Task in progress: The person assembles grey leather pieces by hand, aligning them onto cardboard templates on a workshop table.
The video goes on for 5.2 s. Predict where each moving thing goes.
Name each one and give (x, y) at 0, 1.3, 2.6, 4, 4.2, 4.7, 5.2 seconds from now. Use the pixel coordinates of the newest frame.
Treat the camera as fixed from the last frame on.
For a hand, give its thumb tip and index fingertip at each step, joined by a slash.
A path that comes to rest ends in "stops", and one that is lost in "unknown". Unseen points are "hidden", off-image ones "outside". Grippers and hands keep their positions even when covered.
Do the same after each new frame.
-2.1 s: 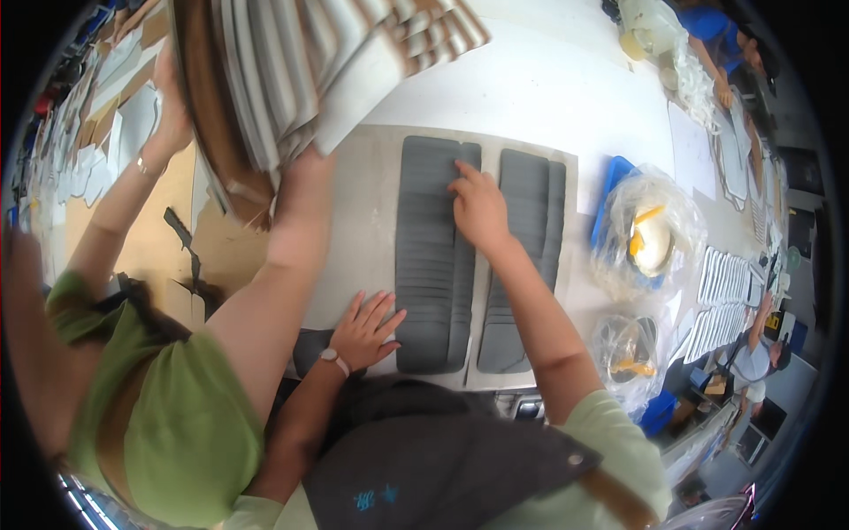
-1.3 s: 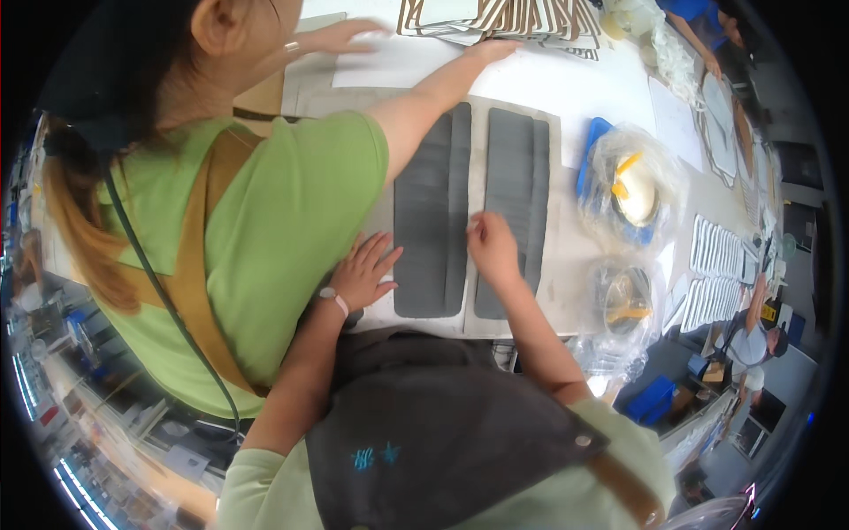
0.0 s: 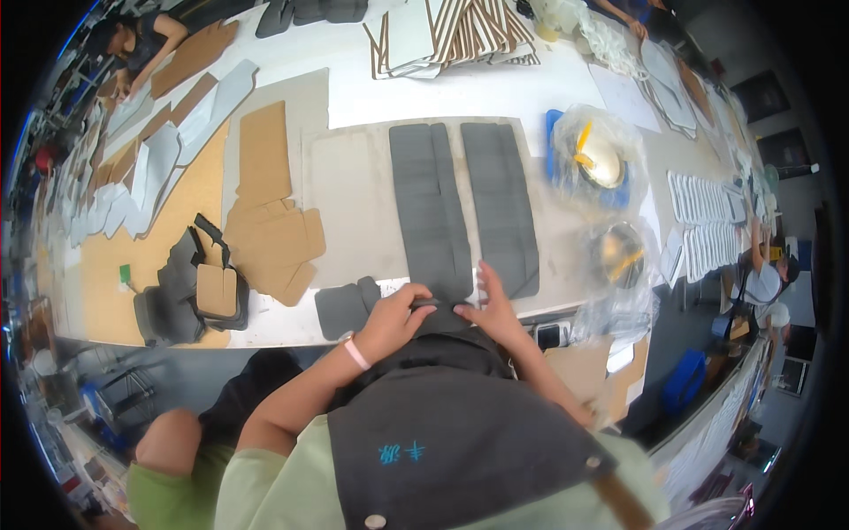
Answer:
small grey leather piece: (438, 315) (346, 160) stops
left hand: (427, 308)/(425, 292) (332, 185)/(330, 173) (319, 187)/(323, 179) (424, 259)/(417, 217) (424, 259)/(417, 217) (445, 226)/(433, 189) (449, 229)/(435, 189)
right hand: (457, 308)/(484, 263) (373, 181)/(378, 166) (360, 192)/(358, 171) (439, 257)/(453, 223) unknown

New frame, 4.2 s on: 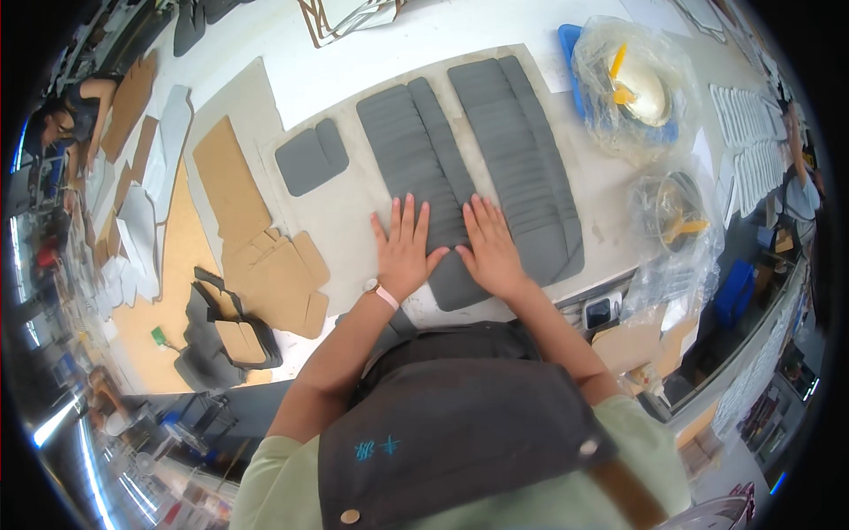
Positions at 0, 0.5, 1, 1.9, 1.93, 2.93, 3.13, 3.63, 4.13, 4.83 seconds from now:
left hand: (444, 249)/(424, 204) (461, 207)/(434, 165) (466, 209)/(437, 165) (460, 192)/(432, 147) (460, 192)/(432, 147) (430, 269)/(411, 226) (439, 273)/(420, 228) (424, 282)/(401, 243) (387, 338)/(373, 317) (369, 334)/(342, 326)

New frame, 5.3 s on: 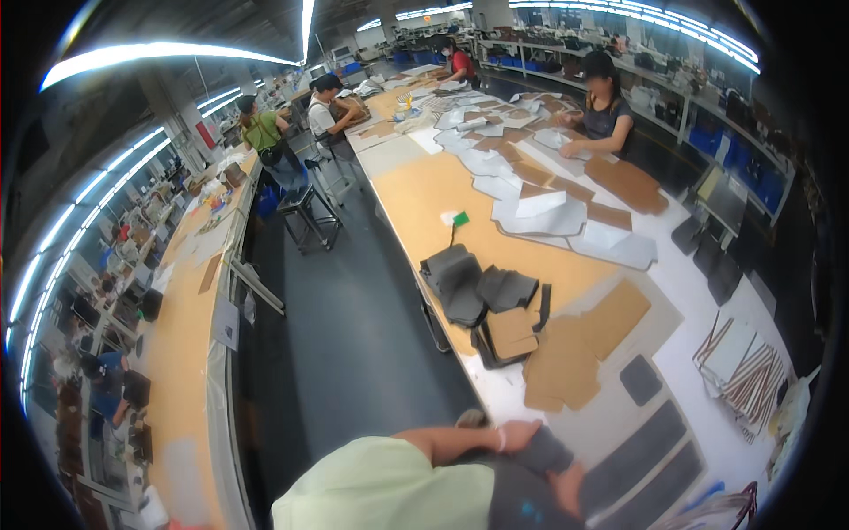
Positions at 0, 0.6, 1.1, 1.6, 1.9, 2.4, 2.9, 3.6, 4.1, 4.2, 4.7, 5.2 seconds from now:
small grey leather piece: (544, 450) (541, 449) (570, 436) (564, 437) (545, 434) (553, 434) (603, 406) (637, 384) stops
left hand: (528, 446)/(539, 423) (544, 427)/(551, 419) (559, 424)/(556, 430) (554, 421)/(558, 410) (536, 420)/(530, 412) (531, 425)/(534, 416) (578, 406)/(586, 404) (613, 383)/(616, 381) stops
right hand: (546, 474)/(572, 460) (563, 464)/(572, 464) (591, 440)/(589, 443) (582, 449)/(581, 451) (563, 446)/(564, 454) (552, 455)/(559, 458) (601, 440)/(609, 433) (631, 417)/(634, 411) stops

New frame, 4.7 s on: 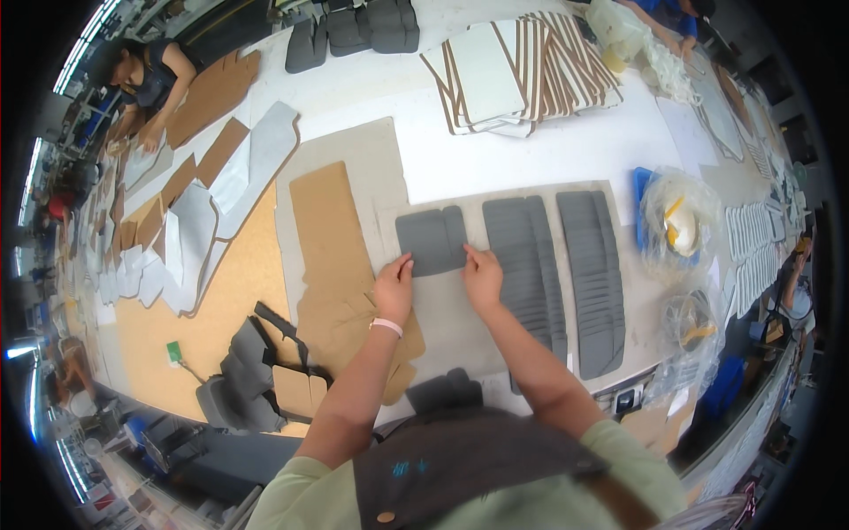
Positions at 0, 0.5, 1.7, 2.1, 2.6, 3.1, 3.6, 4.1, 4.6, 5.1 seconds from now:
small grey leather piece: (444, 394) (444, 394) (444, 394) (442, 374) (445, 373) (450, 386) (437, 349) (432, 332) (432, 280) (433, 244)
small brown cardboard template: hidden hidden (372, 361) (361, 378) (356, 384) (346, 386) stops
left hand: (409, 263)/(408, 257) (410, 262)/(410, 256) (368, 338)/(350, 313) (353, 339)/(352, 321) (383, 341)/(373, 320) (430, 362)/(431, 343) (423, 359)/(413, 332) (417, 351)/(414, 336) (412, 305)/(414, 294) (414, 274)/(413, 265)
right hand: (469, 258)/(464, 248) (469, 257)/(464, 246) (458, 383)/(449, 352) (461, 365)/(464, 342) (475, 357)/(478, 348) (463, 360)/(452, 352) (479, 341)/(457, 337) (466, 345)/(471, 334) (474, 296)/(475, 289) (471, 265)/(466, 257)

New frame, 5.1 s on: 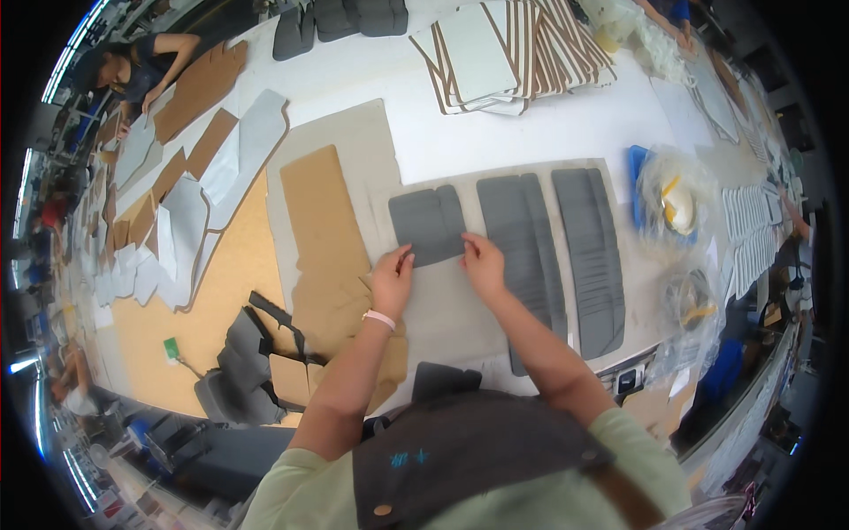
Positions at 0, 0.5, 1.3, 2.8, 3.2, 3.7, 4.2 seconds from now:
small grey leather piece: (446, 382) (446, 382) (453, 381) (429, 230) stops
left hand: (409, 257)/(408, 247) (408, 255)/(405, 245) (431, 382)/(430, 363) (408, 257)/(407, 247) (406, 257)/(407, 248) (408, 256)/(408, 248) (408, 294)/(408, 279)
right hand: (466, 246)/(461, 237) (467, 245)/(462, 238) (474, 384)/(476, 373) (465, 246)/(472, 235) (465, 248)/(468, 235) (465, 247)/(468, 235) (464, 271)/(467, 247)

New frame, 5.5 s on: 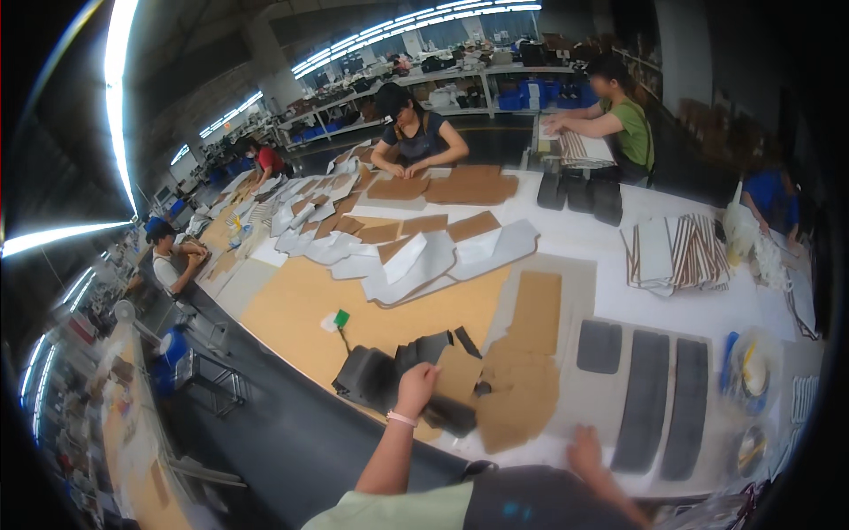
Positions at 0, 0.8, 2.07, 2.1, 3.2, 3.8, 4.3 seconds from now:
small brown cardboard template: (456, 375) (544, 377) (544, 377) (544, 377) (544, 377) (544, 376) (540, 368)
stack of grey leather pieces: (450, 415) (450, 415) (461, 393) (462, 393) (470, 378) (515, 354) (544, 394)
left hand: (439, 367)/(433, 373) (466, 408)/(459, 394) (426, 415)/(445, 397) (427, 414)/(445, 397) (436, 400)/(448, 386) (479, 372)/(491, 353) (517, 427)/(538, 411)
right hand: (568, 450)/(580, 426) (568, 450)/(578, 428) (520, 436)/(518, 408) (519, 435)/(518, 407) (512, 431)/(511, 408) (544, 392)/(553, 378) (565, 385)/(544, 392)

